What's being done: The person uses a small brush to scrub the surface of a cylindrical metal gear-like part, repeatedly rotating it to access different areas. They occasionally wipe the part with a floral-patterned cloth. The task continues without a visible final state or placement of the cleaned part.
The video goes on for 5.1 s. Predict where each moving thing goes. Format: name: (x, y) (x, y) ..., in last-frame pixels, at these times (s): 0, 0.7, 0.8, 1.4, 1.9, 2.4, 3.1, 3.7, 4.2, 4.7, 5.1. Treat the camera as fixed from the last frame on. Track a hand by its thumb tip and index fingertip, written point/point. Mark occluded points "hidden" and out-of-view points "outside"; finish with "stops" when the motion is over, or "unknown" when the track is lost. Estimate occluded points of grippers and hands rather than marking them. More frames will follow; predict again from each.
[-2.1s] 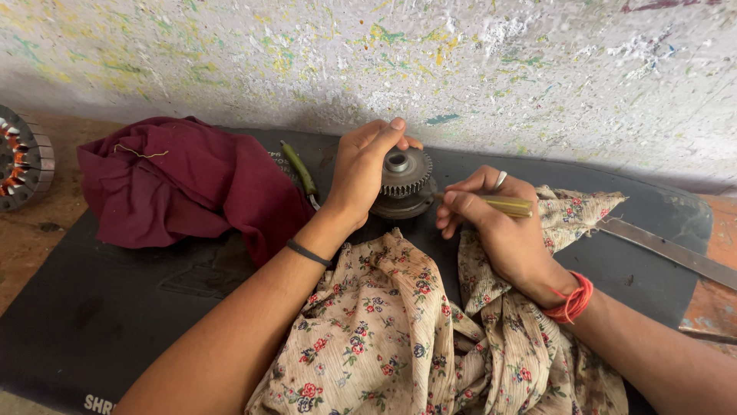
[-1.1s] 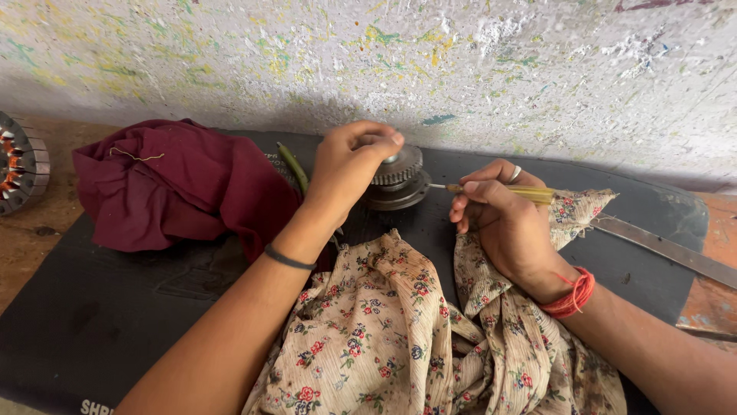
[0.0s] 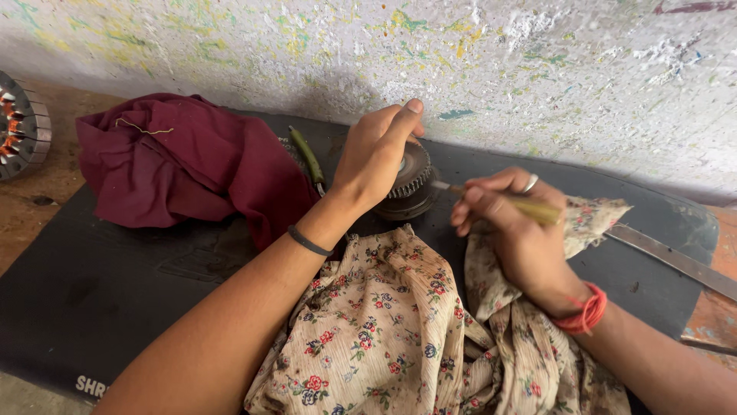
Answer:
metal gear assembly: (410, 181) (417, 182) (415, 184) (413, 183) (417, 187) (420, 186) (407, 184) (438, 187) stops
yellow-handled screwdriver: (504, 201) (484, 215) (494, 208) (501, 205) (502, 200) (508, 195) (507, 217) (540, 218) (576, 207) outside (605, 272)
cream floral cloth: (432, 326) (432, 326) (432, 326) (432, 326) (432, 326) (432, 326) (432, 326) (453, 339) (469, 325) (477, 319) (481, 327)
left hand: (415, 103)/(416, 136) (420, 99)/(417, 140) (416, 98)/(417, 135) (411, 96)/(415, 133) (431, 105)/(411, 149) (430, 106)/(406, 151) (409, 97)/(411, 135) (436, 297)/(424, 293) (499, 231)/(487, 220) (497, 220)/(497, 236) (536, 245)/(530, 229)
right hand: (476, 192)/(472, 191) (454, 207)/(450, 211) (464, 201)/(460, 203) (474, 195)/(472, 200) (471, 192)/(468, 197) (483, 187)/(480, 191) (483, 215)/(479, 213) (502, 221)/(500, 224) (519, 194)/(515, 203) (634, 125)/(633, 160) (562, 235)/(557, 190)

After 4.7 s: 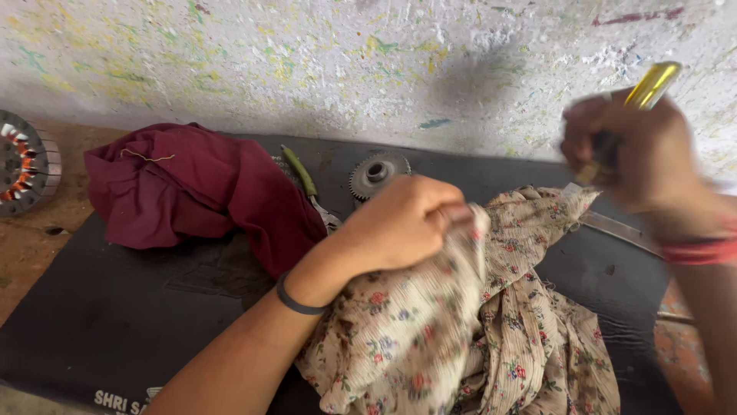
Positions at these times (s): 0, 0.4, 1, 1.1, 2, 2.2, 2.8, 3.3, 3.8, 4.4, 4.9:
metal gear assembly: (379, 176) (379, 176) (379, 176) (379, 176) (383, 188) (389, 190) (412, 195) (408, 189) (413, 187) (432, 186) (431, 193)
yellow-handled screwdriver: (625, 121) (551, 248) stops
cream floral cloth: (455, 311) (457, 317) (474, 292) (469, 294) (466, 303) (471, 304) (468, 321) stops
left hand: (459, 217)/(462, 232) (492, 235)/(486, 222) (420, 246)/(403, 128) (414, 241)/(400, 122) (418, 221)/(409, 162) (425, 226)/(413, 163) (423, 227)/(422, 160) (421, 229)/(415, 155) (416, 222)/(417, 155) (425, 219)/(427, 155) (436, 169)/(427, 162)
right hand: (567, 127)/(571, 156) (517, 226)/(514, 188) (508, 197)/(516, 164) (469, 181)/(478, 158) (430, 194)/(423, 176) (436, 191)/(429, 175) (442, 228)/(430, 211) (462, 201)/(453, 188) (449, 196)/(445, 186) (442, 199)/(436, 184) (443, 201)/(435, 191)

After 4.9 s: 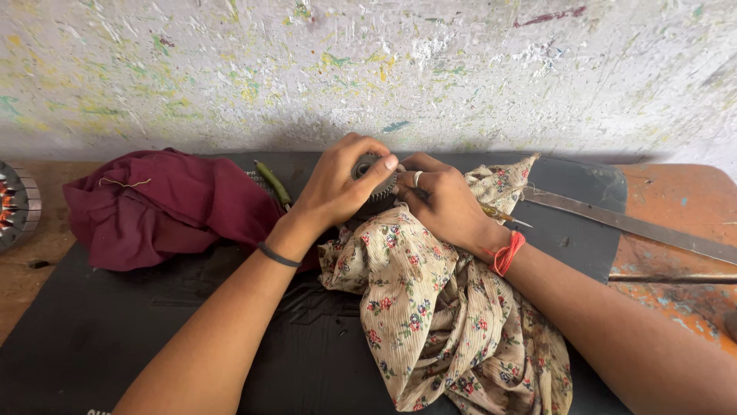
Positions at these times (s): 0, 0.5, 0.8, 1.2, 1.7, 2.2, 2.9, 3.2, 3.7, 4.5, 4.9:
metal gear assembly: (374, 180) (376, 182) (369, 182) (364, 182) (366, 178) (375, 180) (362, 178) (359, 178) (358, 168) (372, 183) (341, 177)
yellow-handled screwdriver: (499, 214) (499, 214) (499, 214) (499, 214) (499, 214) (499, 214) (499, 214) (499, 214) (499, 214) (463, 224) (450, 221)
cream floral cloth: (438, 294) (436, 296) (436, 294) (430, 292) (434, 286) (423, 302) (407, 289) (399, 292) (390, 289) (421, 288) (421, 288)
left hand: (391, 164)/(385, 160) (369, 142)/(377, 149) (358, 140)/(365, 148) (341, 133)/(360, 147) (348, 133)/(367, 152) (354, 144)/(371, 156) (333, 130)/(357, 145) (353, 141)/(353, 143) (376, 196)/(360, 142) (370, 165)/(378, 156) (331, 144)/(353, 147)
right hand: (403, 193)/(395, 185) (396, 192)/(393, 181) (394, 186)/(396, 168) (408, 188)/(407, 168) (394, 188)/(389, 175) (387, 225)/(380, 215) (384, 227)/(371, 213) (394, 258)/(383, 245) (391, 317)/(389, 291) (482, 251)/(502, 240) (489, 232)/(477, 224)

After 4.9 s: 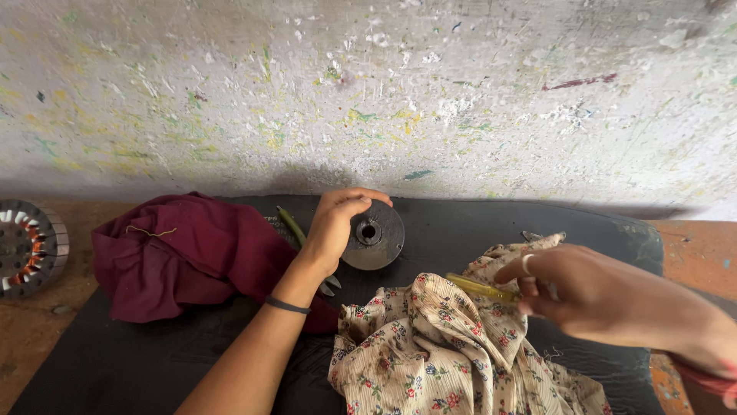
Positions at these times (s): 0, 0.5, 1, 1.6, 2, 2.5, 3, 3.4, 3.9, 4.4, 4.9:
yellow-handled screwdriver: (489, 290) (503, 335) (544, 126) (448, 263) (432, 282) (436, 273) (433, 272) (437, 273) (439, 273) (446, 258) (438, 268)
left hand: (365, 202)/(386, 204) (367, 200)/(383, 196) (351, 182)/(382, 198) (377, 208)/(385, 204) (381, 210)/(382, 204) (376, 212)/(381, 204) (374, 211)/(379, 202) (372, 209)/(379, 200) stops
right hand: (529, 301)/(514, 289) (528, 343)/(531, 348) (502, 158)/(497, 154) (413, 254)/(413, 248) (413, 270)/(401, 267) (411, 264)/(405, 260) (409, 268)/(408, 264) (411, 266)/(412, 263) (414, 260)/(412, 256) (421, 255)/(415, 255) (408, 262)/(406, 252)

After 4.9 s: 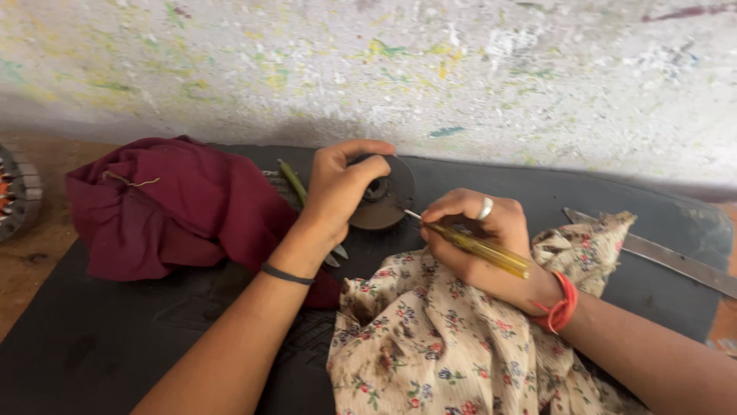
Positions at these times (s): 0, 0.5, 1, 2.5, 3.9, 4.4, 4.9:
metal gear assembly: (382, 194) (386, 197) (389, 199) (390, 198) (391, 202) (396, 206) (398, 207)
yellow-handled screwdriver: (473, 246) (482, 237) (470, 256) (483, 248) (478, 247) (509, 224) (497, 232)
left hand: (384, 165)/(393, 153) (389, 168)/(398, 158) (385, 165)/(392, 154) (387, 166)/(393, 156) (389, 172)/(399, 161) (396, 172)/(397, 158) (400, 174)/(400, 160)
right hand: (430, 234)/(430, 223) (433, 226)/(434, 218) (421, 234)/(432, 231) (427, 226)/(436, 228) (425, 231)/(434, 230) (451, 212)/(456, 208) (442, 218)/(450, 221)

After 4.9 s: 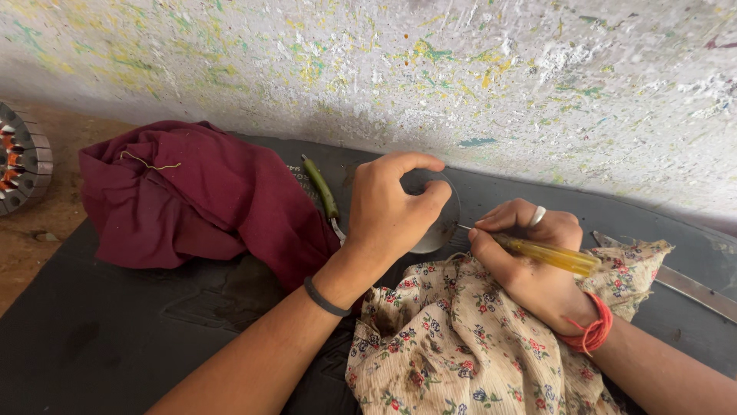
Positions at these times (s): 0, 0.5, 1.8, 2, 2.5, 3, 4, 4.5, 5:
yellow-handled screwdriver: (536, 250) (559, 250) (503, 286) (496, 296) (495, 296) (502, 283) (510, 242) (500, 249) (503, 242)
right hand: (475, 230)/(484, 234) (491, 229)/(501, 230) (453, 249)/(463, 252) (453, 256)/(466, 262) (453, 252)/(463, 261) (449, 247)/(460, 249) (450, 243)/(452, 245) (445, 237)/(454, 238) (449, 228)/(457, 229)

